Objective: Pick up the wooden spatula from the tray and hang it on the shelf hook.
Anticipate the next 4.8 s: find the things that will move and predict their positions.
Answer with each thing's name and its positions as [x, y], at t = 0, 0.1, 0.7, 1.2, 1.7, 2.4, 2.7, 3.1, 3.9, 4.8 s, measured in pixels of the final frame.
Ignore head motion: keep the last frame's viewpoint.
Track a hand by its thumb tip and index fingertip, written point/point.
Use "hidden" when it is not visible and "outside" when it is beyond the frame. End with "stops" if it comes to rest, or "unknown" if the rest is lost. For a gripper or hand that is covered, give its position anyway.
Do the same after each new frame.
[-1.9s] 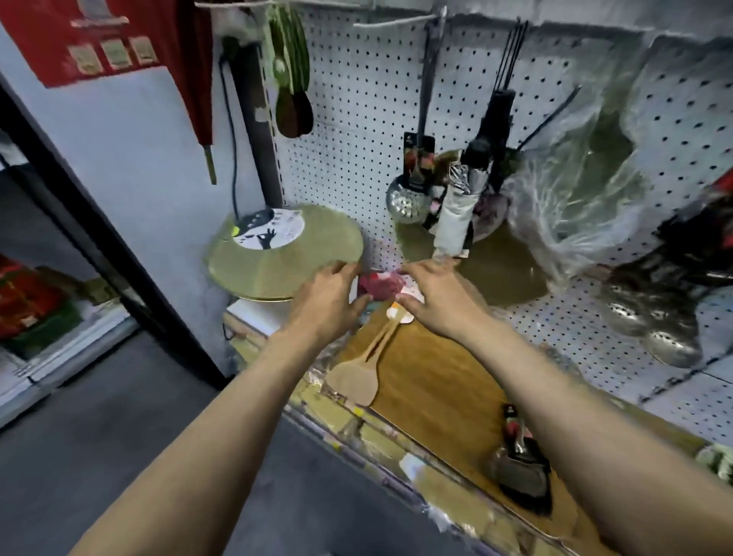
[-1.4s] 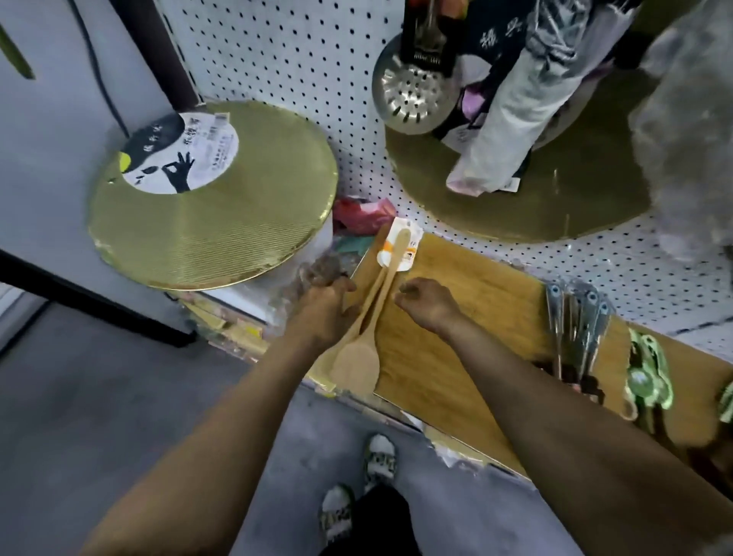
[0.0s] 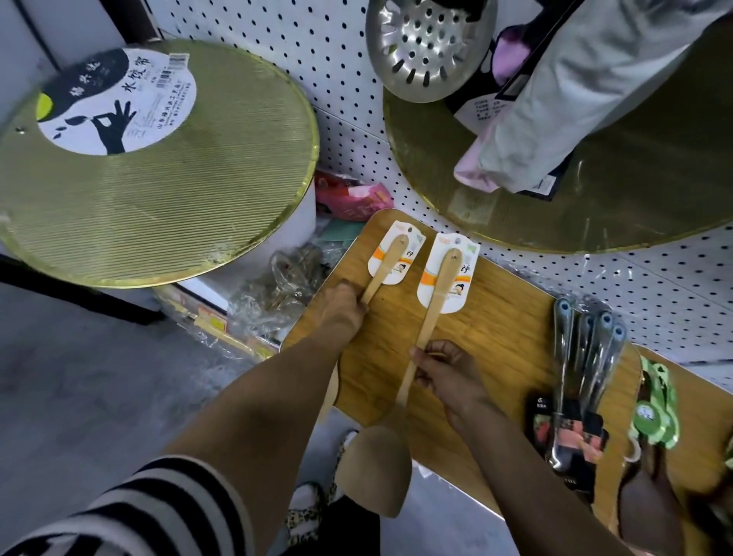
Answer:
wooden spatula with white and orange card: [413, 367] [411, 371] [483, 533] outside hidden hidden hidden hidden hidden hidden
wooden spatula with white and orange card: [356, 318] [354, 328] [400, 430] outside hidden hidden hidden hidden hidden hidden
left hand: [367, 303]/[361, 296] [365, 312]/[360, 307] [424, 421]/[410, 418] outside unknown
right hand: [410, 350]/[412, 352] [406, 354]/[410, 356] [478, 486]/[497, 496] outside unknown

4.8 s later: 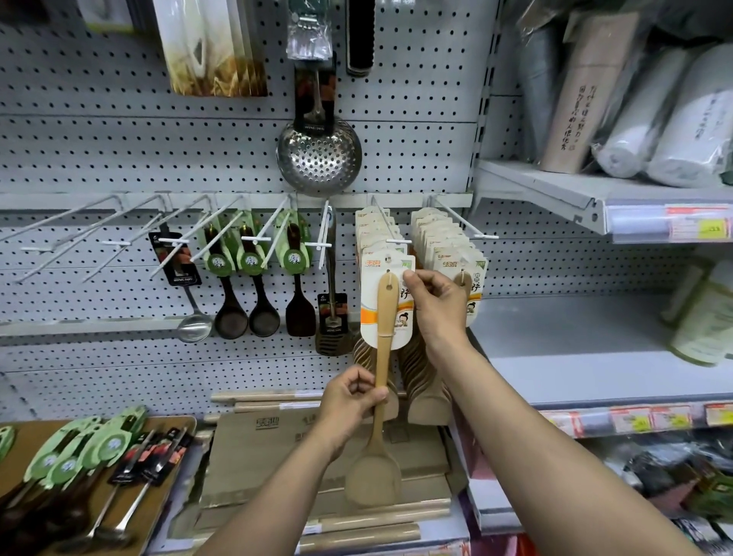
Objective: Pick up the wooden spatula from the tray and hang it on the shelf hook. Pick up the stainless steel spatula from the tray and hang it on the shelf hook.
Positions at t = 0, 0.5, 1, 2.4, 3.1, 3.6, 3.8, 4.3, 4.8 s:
wooden spatula with white and orange card: [380, 384] [383, 380] [380, 357] [386, 350] stops
left hand: [384, 393]/[378, 390] [387, 388]/[381, 383] [383, 369]/[376, 367] outside outside outside outside outside outside
right hand: [407, 272]/[405, 275] [406, 271]/[405, 274] [404, 267]/[403, 270] outside outside outside outside outside outside

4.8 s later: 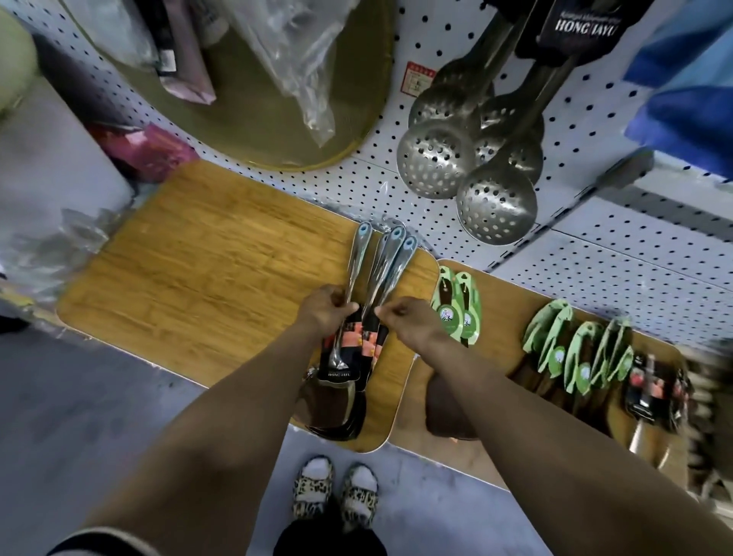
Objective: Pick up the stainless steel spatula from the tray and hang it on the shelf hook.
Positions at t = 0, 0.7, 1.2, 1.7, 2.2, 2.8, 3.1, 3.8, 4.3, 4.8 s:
stainless steel spatula with black label: [366, 321] [330, 327] [330, 325] [362, 332] [549, 470] outside outside outside outside outside
stainless steel spatula with black label: [341, 327] [289, 328] [260, 347] [277, 363] [426, 476] outside outside outside outside outside
left hand: [357, 306]/[347, 300] [294, 308]/[288, 319] [266, 329]/[261, 336] [284, 342]/[278, 353] [446, 446]/[446, 451] outside outside outside outside outside
right hand: [376, 308]/[380, 315] [336, 291]/[342, 294] [318, 291]/[323, 296] [353, 301]/[356, 298] [551, 417]/[546, 411] outside unknown

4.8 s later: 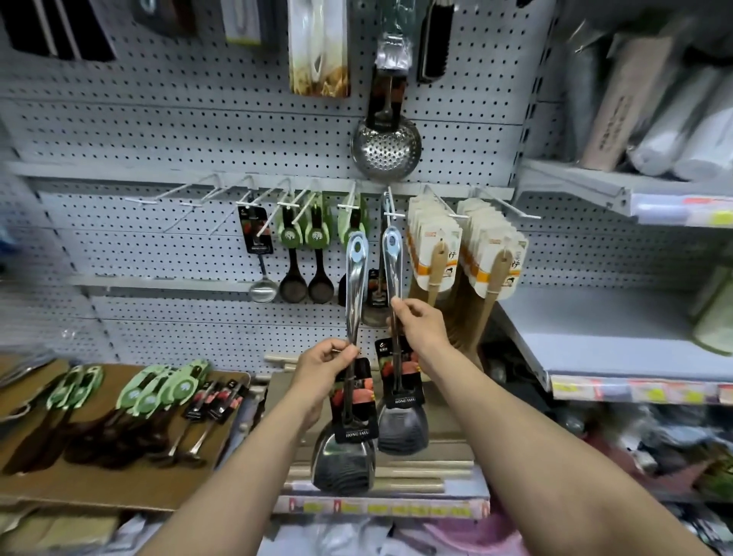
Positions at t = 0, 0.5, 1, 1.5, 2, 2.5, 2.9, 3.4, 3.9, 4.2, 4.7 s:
stainless steel spatula with black label: [396, 340] [385, 316] [379, 283] [380, 279] [376, 272] hidden hidden hidden hidden hidden hidden
stainless steel spatula with black label: [349, 362] [343, 347] [346, 334] [340, 337] [355, 349] [380, 345] [385, 342] [389, 340] [384, 319] [382, 299] [384, 283]
left hand: [358, 351]/[359, 355] [348, 335]/[349, 340] [347, 329]/[346, 334] [342, 328]/[341, 333] [357, 344]/[357, 347] [388, 366]/[378, 355] [394, 365]/[387, 346] [390, 353]/[386, 353] [384, 332]/[382, 330] [382, 311]/[379, 309] [382, 296]/[380, 295]
right hand: [391, 297]/[387, 306] [384, 281]/[380, 288] [380, 256]/[381, 264] [379, 252]/[385, 257] [363, 270]/[353, 285] [384, 275]/[379, 274] [385, 270]/[380, 275] [382, 266]/[383, 281] [380, 258]/[378, 261] [382, 244]/[379, 248] [383, 236]/[385, 239]

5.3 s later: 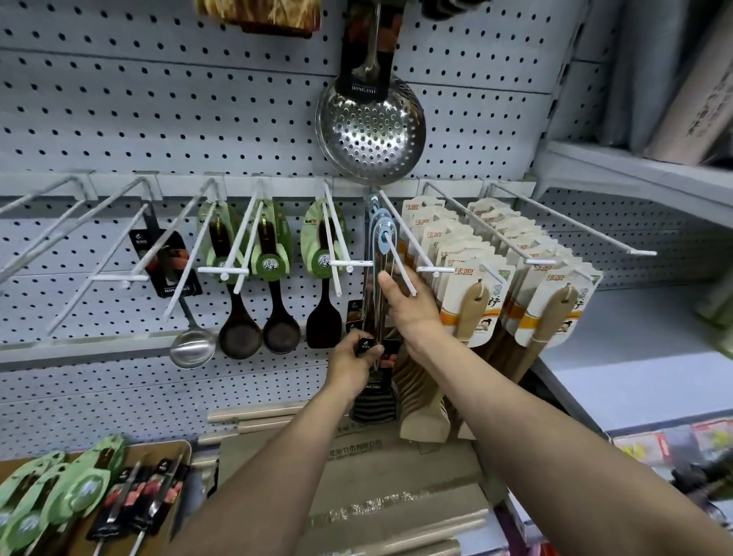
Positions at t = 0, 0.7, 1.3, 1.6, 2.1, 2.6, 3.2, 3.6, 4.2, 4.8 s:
left hand: [378, 347]/[377, 346] [367, 358]/[344, 341] outside/[175, 484] outside unknown
right hand: [378, 271]/[379, 268] [378, 299]/[390, 292] [325, 498]/[314, 398] outside unknown

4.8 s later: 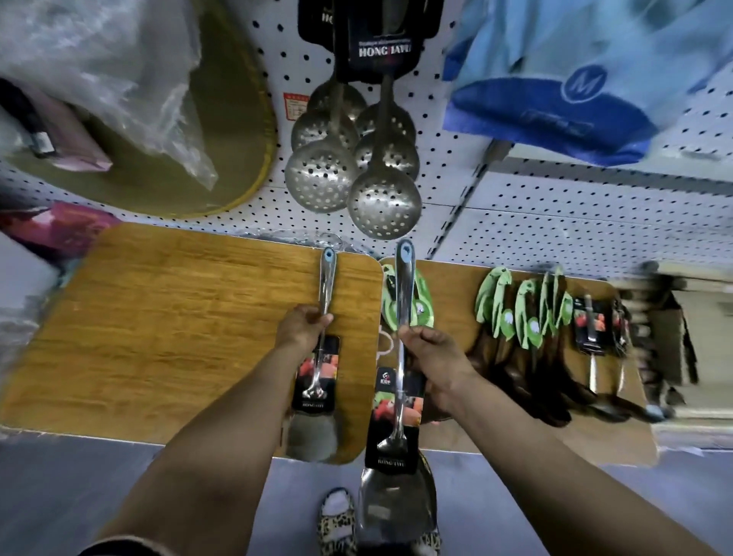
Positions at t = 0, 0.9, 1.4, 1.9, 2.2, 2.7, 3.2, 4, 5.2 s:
stainless steel spatula with black label: [400, 395] outside outside outside outside outside outside outside hidden
stainless steel spatula with black label: [320, 352] outside outside outside outside outside outside outside outside
left hand: [331, 315]/[321, 313] outside outside outside outside outside outside outside outside
right hand: [394, 330]/[396, 341] outside outside outside outside outside outside outside outside

